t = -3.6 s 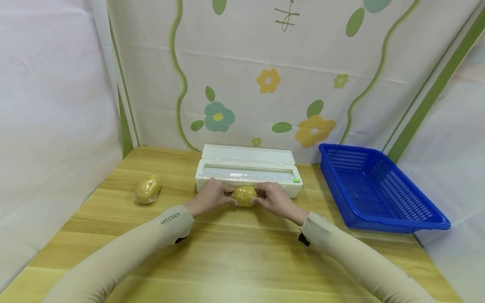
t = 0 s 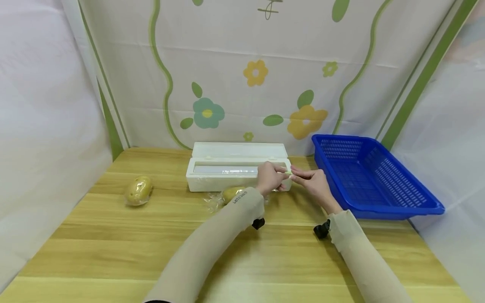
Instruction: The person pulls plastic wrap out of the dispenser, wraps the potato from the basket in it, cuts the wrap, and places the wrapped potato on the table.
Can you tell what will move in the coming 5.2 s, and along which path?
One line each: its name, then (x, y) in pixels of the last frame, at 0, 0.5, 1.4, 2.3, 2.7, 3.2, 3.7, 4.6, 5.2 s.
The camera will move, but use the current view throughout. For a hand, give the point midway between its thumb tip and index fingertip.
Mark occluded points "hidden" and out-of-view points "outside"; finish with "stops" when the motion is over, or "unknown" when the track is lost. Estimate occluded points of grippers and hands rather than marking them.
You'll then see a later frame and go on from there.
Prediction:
green slide cutter: (287, 174) (283, 174) hidden (273, 174) (256, 173) (247, 173) (247, 172) (193, 172) (191, 170)
left hand: (289, 174) (281, 175) (280, 174) (274, 175) (258, 174) (247, 172) (244, 174) (194, 173) (189, 174)
right hand: (291, 174) (286, 175) (281, 177) stops

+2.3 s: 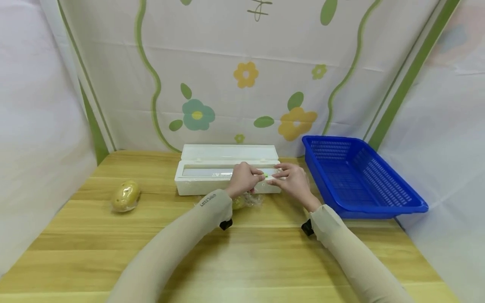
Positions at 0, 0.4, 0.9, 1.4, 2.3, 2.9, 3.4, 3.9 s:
green slide cutter: (264, 176) (248, 176) (239, 175) (238, 174) (183, 175) stops
left hand: (265, 177) (250, 176) (238, 174) (235, 176) (184, 176) (178, 178) (194, 187) (196, 179)
right hand: (271, 180) (272, 179) (272, 179) (271, 179) (272, 179) (273, 178) (272, 190) (267, 188)

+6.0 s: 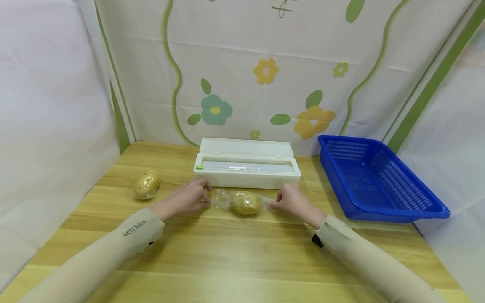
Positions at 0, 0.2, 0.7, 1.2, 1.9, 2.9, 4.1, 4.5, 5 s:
left hand: (209, 207) (213, 204) (233, 190) (243, 201) (243, 203) (244, 202) (240, 219) (248, 213) (248, 202)
right hand: (274, 210) (274, 211) (264, 196) (250, 203) (251, 203) (251, 202) (251, 227) (252, 208) (250, 204)

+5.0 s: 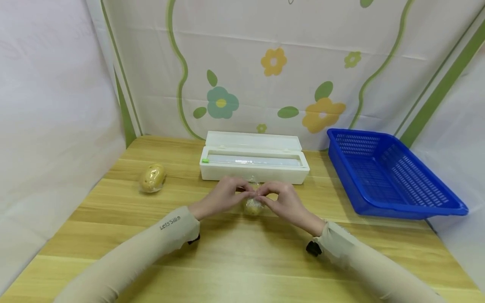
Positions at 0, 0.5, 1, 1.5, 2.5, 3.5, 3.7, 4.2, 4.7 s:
left hand: (255, 197) (254, 194) (254, 194) (255, 196) (254, 201) (255, 202) (254, 198) (245, 181) (246, 199)

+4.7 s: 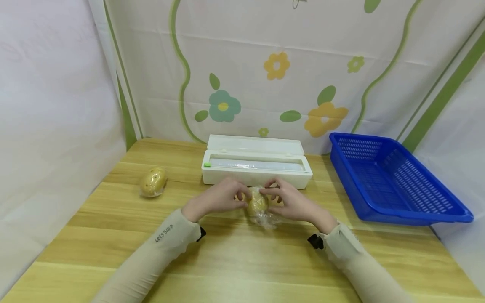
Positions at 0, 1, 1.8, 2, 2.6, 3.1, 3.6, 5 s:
left hand: (249, 203) (249, 206) (253, 213) (254, 217) (255, 214) (256, 211) (257, 209) (257, 205)
right hand: (263, 201) (261, 204) (261, 204) (260, 203) (259, 204) (264, 211) (260, 208) (261, 206)

